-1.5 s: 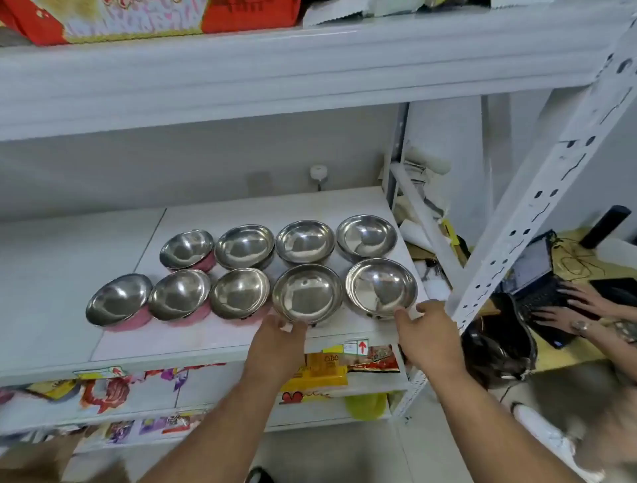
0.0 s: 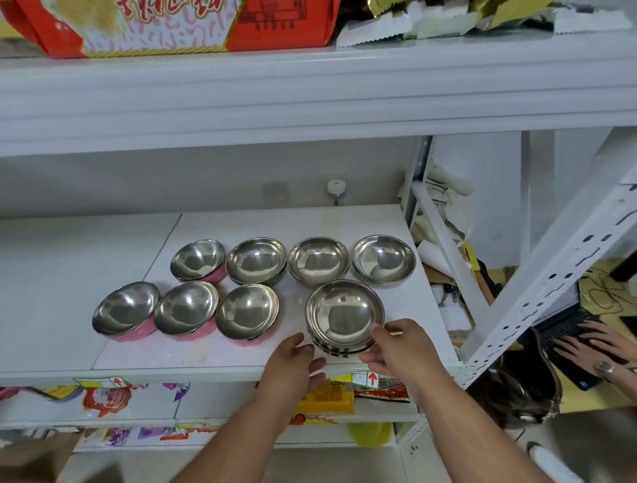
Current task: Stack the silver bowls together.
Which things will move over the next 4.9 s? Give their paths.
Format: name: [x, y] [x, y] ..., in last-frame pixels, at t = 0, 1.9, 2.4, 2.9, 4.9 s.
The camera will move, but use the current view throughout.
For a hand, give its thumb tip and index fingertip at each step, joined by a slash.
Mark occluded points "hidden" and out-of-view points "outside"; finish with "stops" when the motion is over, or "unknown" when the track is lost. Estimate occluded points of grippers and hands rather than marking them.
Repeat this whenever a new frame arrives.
silver steel bowl: [344, 315] [345, 333] stops
silver steel bowl: [318, 261] hidden [309, 239] [330, 276] hidden
silver steel bowl: [383, 259] [383, 259] [400, 239] [410, 238] [347, 314]
right hand: [373, 324]/[380, 324] [393, 279]/[384, 287] [412, 262]/[403, 264] [430, 271]/[418, 273] [276, 238]/[282, 246]

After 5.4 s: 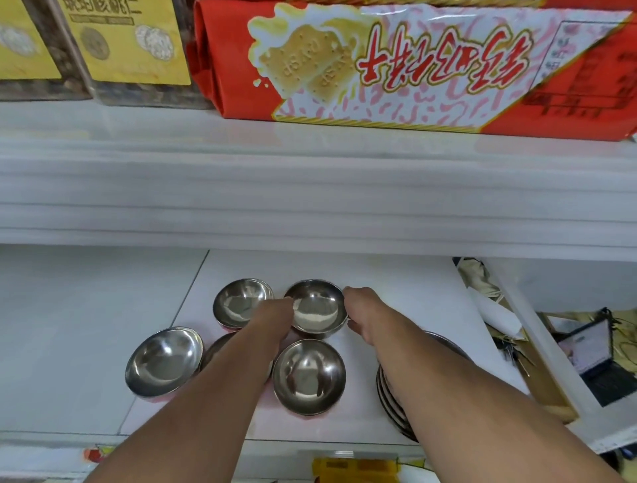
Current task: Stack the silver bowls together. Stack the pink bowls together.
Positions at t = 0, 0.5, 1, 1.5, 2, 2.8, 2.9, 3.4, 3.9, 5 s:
silver steel bowl: [316, 307] [325, 282] [377, 290] [437, 336] [443, 373] [436, 370] stops
pink steel-lined bowl: [218, 351] [218, 351] [218, 351] [218, 351] [218, 351] [218, 351] [218, 351] [218, 351] [218, 351] [239, 377]
pink steel-lined bowl: [309, 376] [309, 376] [309, 376] [309, 376] [309, 376] [309, 376] [309, 376] [309, 376] [309, 376] [302, 349]
right hand: [348, 293]/[337, 304] [369, 261]/[362, 277] [437, 283]/[427, 291] [521, 322]/[490, 349] [521, 366]/[528, 404] outside/[317, 442] outside/[301, 452] outside/[287, 462] [302, 418]/[324, 425] [316, 381]/[305, 388]

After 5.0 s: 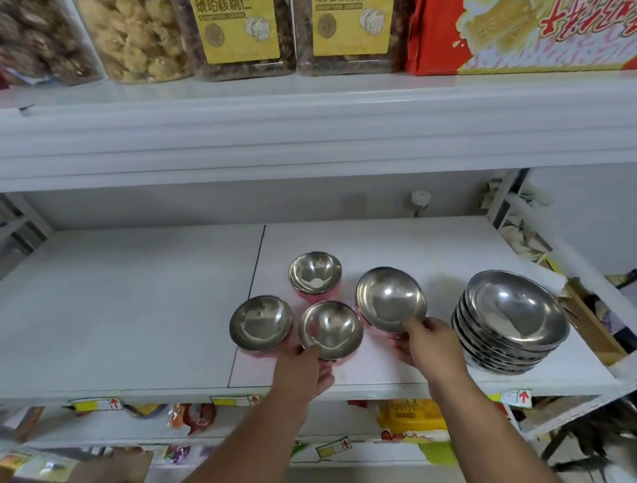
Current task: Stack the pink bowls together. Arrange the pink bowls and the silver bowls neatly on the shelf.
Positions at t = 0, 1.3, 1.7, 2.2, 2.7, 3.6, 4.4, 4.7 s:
pink steel-lined bowl: [261, 325] [260, 323] [263, 320] [253, 308] [297, 275] [324, 334] [325, 341] [310, 330]
pink steel-lined bowl: [330, 332] [331, 358] [331, 358] [331, 358] [331, 358] [331, 358] [327, 361] [312, 351]
pink steel-lined bowl: [391, 300] [327, 328] [327, 328] [327, 328] [327, 328] [327, 328] [325, 352] [310, 341]
pink steel-lined bowl: [315, 274] [315, 274] [315, 274] [318, 270] [369, 232] [336, 296] [335, 304] [315, 293]
left hand: [323, 354]/[323, 348] [252, 341]/[257, 346] [254, 343]/[258, 339] [241, 327]/[242, 322] [267, 285]/[278, 287] [284, 305]/[294, 313] [298, 327]/[312, 327] [280, 329]/[293, 322]
right hand: [408, 325]/[398, 332] [367, 277]/[376, 298] [340, 270]/[346, 281] [337, 278]/[333, 290] [391, 248]/[381, 257] [362, 305]/[360, 314] [362, 334]/[343, 339] [345, 320]/[324, 325]

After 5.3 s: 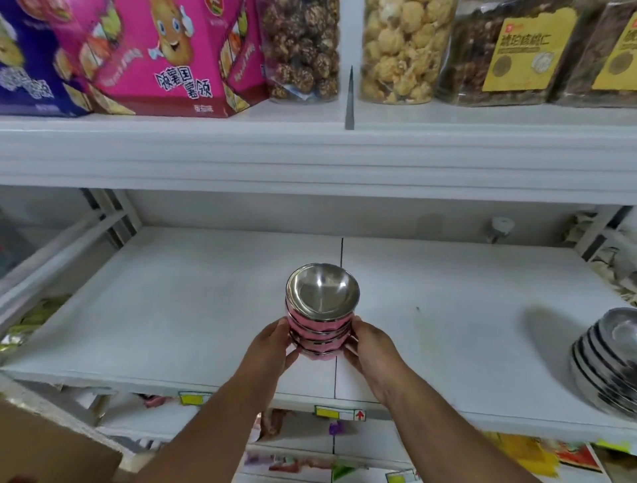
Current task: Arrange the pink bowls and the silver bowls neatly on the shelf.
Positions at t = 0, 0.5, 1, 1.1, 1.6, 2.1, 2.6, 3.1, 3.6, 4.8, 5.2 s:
silver steel bowl: [619, 407] [619, 407] [619, 407] [619, 407] [619, 407] [619, 407] [619, 407] [619, 407] [619, 407] [619, 407] outside
silver steel bowl: [627, 399] [627, 399] [627, 399] [627, 399] [627, 399] [627, 399] [627, 399] [627, 399] [627, 399] [627, 399] outside
silver steel bowl: [635, 391] [635, 391] [635, 391] [635, 391] [635, 391] [635, 391] [635, 391] [635, 391] [635, 391] [635, 391] outside
silver steel bowl: [622, 344] [622, 344] [622, 344] [622, 344] [622, 344] [622, 344] [622, 344] [622, 344] [622, 344] [622, 344] outside
pink steel-lined bowl: [320, 333] [299, 331] [301, 329] [303, 324] [305, 283] [307, 270] stops
pink steel-lined bowl: [318, 353] [300, 351] [302, 349] [304, 346] [306, 305] [308, 293] stops
pink steel-lined bowl: [320, 344] [299, 342] [301, 339] [304, 336] [305, 295] [308, 282] stops
pink steel-lined bowl: [322, 294] [303, 295] [305, 293] [307, 289] [307, 253] [308, 245] stops
left hand: [291, 320]/[305, 319] [274, 319]/[288, 320] [278, 343]/[290, 326] [281, 337]/[292, 321] [288, 302]/[301, 290] [291, 300]/[283, 289] [328, 347]/[323, 317] [438, 408]/[424, 364] outside/[571, 456] [600, 403]/[565, 366] [601, 363]/[599, 363]
right hand: [353, 325]/[333, 330] [327, 326]/[306, 330] [327, 342]/[319, 350] [328, 337]/[316, 347] [329, 294]/[313, 301] [333, 289]/[320, 294] [354, 344]/[368, 319] [458, 407]/[469, 373] outside/[630, 468] outside outside

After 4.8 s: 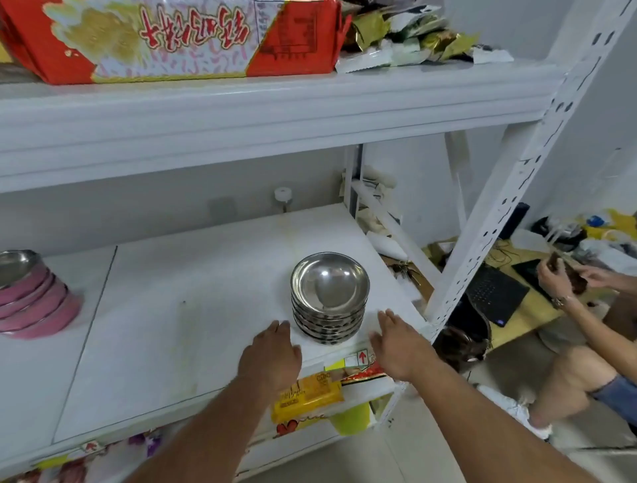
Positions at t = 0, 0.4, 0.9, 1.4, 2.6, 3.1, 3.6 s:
silver steel bowl: [327, 338] [334, 337] [302, 334] [136, 371] [79, 384] [84, 362] [98, 318]
silver steel bowl: [327, 331] [334, 330] [300, 328] [133, 364] [79, 378] [85, 354] [98, 312]
silver steel bowl: [328, 324] [334, 323] [299, 321] [130, 357] [81, 370] [88, 347] [100, 304]
silver steel bowl: [328, 315] [333, 315] [298, 314] [129, 349] [82, 361] [87, 338] [100, 296]
silver steel bowl: [330, 284] [329, 285] [289, 283] [127, 311] [83, 326] [78, 308] [91, 269]
left hand: [298, 342]/[286, 317] [292, 309]/[301, 307] [247, 310]/[264, 305] [65, 346]/[93, 339] [24, 388]/[43, 368] [50, 365]/[66, 345] [68, 326]/[84, 311]
right hand: [372, 332]/[382, 310] [369, 292]/[351, 301] [325, 288]/[311, 297] [176, 318]/[155, 332] [131, 356]/[143, 351] [122, 341]/[96, 339] [130, 304]/[137, 312]

